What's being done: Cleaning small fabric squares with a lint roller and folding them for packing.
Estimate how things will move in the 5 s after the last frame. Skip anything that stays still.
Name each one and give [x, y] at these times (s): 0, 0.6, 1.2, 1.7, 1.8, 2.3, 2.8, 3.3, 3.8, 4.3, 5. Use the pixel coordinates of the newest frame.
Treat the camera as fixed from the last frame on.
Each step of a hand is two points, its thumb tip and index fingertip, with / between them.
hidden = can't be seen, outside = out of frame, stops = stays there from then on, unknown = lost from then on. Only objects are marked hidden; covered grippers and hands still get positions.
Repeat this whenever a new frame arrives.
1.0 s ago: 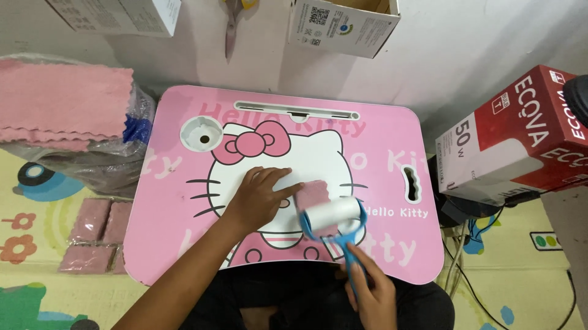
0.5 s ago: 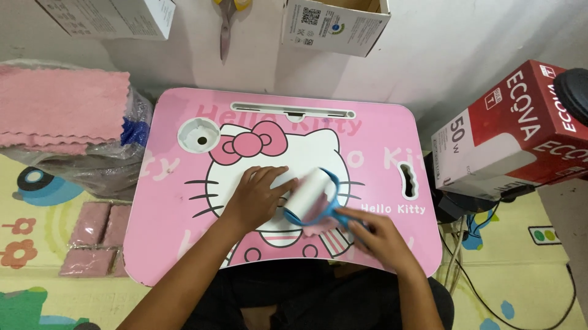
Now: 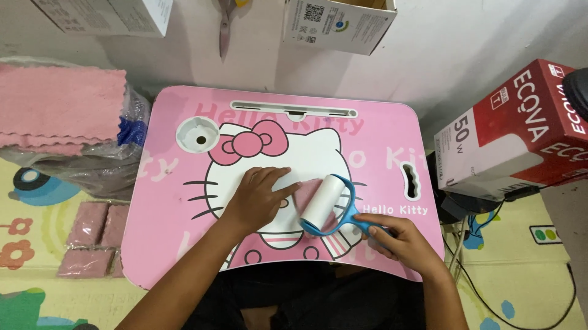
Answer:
blue-handled lint roller: [327, 204] [323, 204] [321, 187] [333, 226] [321, 211] [327, 204] [306, 192] [334, 229] [330, 210] [316, 207] [359, 224]
left hand: [278, 194]/[299, 186] [283, 201]/[299, 185] [274, 192]/[294, 172] [283, 199]/[299, 183] [282, 199]/[298, 183] [282, 200]/[298, 183] [281, 193]/[297, 173] [283, 202]/[297, 185] [282, 201]/[299, 184] [280, 199]/[298, 183] [285, 202]/[302, 188]
right hand: [374, 230]/[359, 217] [359, 237]/[349, 220] [334, 233]/[332, 211] [368, 274]/[359, 248] [360, 245]/[347, 229] [370, 228]/[356, 215] [344, 220]/[330, 205] [350, 290]/[352, 260] [341, 262]/[342, 237] [354, 241]/[341, 222] [407, 268]/[391, 244]

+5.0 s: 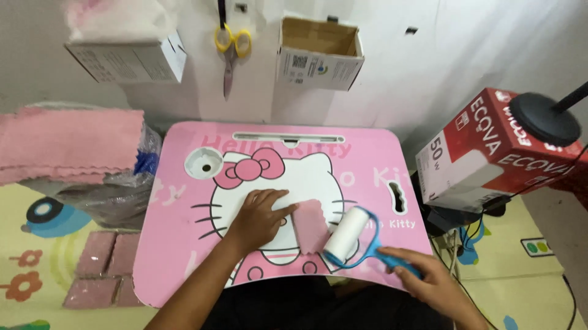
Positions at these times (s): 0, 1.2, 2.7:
blue-handled lint roller: [351, 237] [312, 38] [329, 37]
left hand: [281, 219]/[295, 206] [277, 223]/[289, 210] [117, 5]/[136, 4]
right hand: [396, 273]/[380, 252] [345, 29]/[327, 26] [323, 221]/[337, 197]

